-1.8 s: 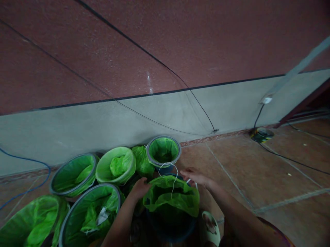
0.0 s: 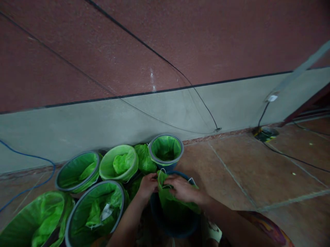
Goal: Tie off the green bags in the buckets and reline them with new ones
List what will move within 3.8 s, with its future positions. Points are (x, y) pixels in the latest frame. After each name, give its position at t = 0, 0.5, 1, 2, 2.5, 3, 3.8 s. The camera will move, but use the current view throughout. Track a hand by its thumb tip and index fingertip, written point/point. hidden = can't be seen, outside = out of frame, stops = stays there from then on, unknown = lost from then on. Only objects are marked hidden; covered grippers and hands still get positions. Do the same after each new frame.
green bag with white drawstring: (174, 201) (170, 195) (175, 201) (173, 198) (177, 204) (174, 201) (176, 200)
left hand: (160, 185)/(162, 177) (148, 172)/(150, 165) (171, 170)/(171, 161) (162, 169)/(166, 173) (181, 186)/(184, 192) (176, 179)/(176, 189) (173, 184)/(179, 178)
right hand: (171, 190)/(164, 185) (184, 165)/(180, 162) unknown

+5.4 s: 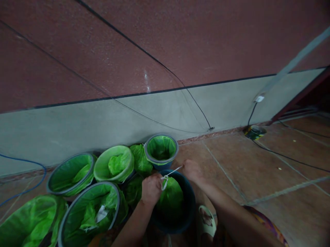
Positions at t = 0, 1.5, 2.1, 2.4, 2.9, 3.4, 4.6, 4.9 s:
left hand: (162, 179)/(163, 184) (168, 177)/(168, 180) (166, 177)/(166, 178) (167, 178)/(165, 178) (165, 178)/(165, 176) (169, 176)/(166, 173) (171, 192)/(172, 174) (168, 178)/(171, 179)
right hand: (185, 168)/(183, 170) (169, 180)/(162, 168) (172, 178)/(168, 179) (170, 183)/(170, 188) (173, 181)/(171, 185) (169, 178)/(168, 181) (168, 175)/(167, 172) (166, 178)/(165, 161)

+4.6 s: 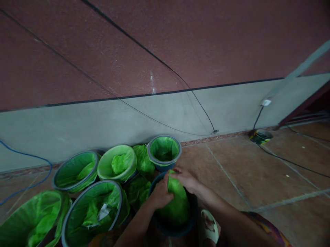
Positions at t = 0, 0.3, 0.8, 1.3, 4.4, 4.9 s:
green bag with white drawstring: (175, 201) (175, 203) (171, 205) (170, 206) (121, 185) (116, 186)
left hand: (173, 194)/(174, 175) (170, 179)/(173, 180) (163, 173)/(158, 167) (169, 188)/(174, 184) (157, 174)/(162, 173) unknown
right hand: (171, 176)/(169, 173) (169, 179)/(168, 162) (169, 184)/(163, 177) (171, 169)/(169, 169) (164, 165)/(165, 162) unknown

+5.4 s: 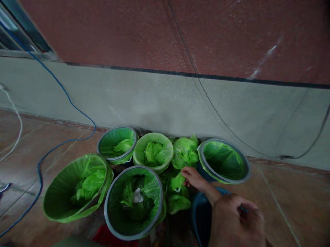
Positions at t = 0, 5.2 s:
left hand: (255, 212)/(256, 209) outside
right hand: (181, 171)/(182, 175) outside

